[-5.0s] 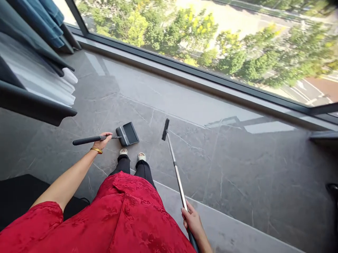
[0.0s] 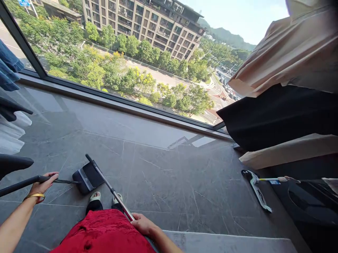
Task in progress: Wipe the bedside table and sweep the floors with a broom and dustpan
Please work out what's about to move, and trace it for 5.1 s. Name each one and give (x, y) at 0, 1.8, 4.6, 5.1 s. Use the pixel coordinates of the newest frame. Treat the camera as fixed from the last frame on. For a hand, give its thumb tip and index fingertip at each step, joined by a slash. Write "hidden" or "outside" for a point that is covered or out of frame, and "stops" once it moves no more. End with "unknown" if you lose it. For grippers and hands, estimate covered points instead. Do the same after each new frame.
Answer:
gray long-handled dustpan: (88, 179) outside outside outside
broom with gray and silver handle: (119, 200) outside outside outside
left hand: (59, 174)/(58, 173) outside unknown
right hand: (133, 213)/(132, 213) outside outside outside

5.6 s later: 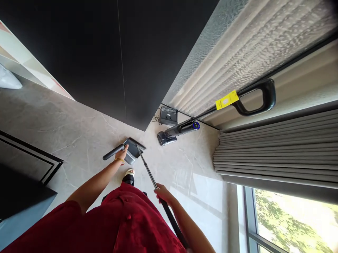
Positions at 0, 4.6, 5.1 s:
gray long-handled dustpan: (133, 151) (188, 119) (181, 122)
left hand: (128, 145)/(127, 148) (175, 122)/(171, 126) unknown

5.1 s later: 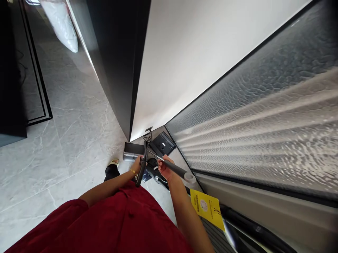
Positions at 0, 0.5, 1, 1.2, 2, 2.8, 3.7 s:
broom with gray and silver handle: (160, 159) (158, 134) (161, 129) (154, 123) (161, 128) (151, 129) (145, 133)
right hand: (161, 154)/(162, 155) (161, 130)/(162, 128) (167, 111)/(173, 118) (154, 110)/(161, 114) (161, 117)/(166, 119) (148, 123)/(152, 124) (142, 125)/(147, 120)

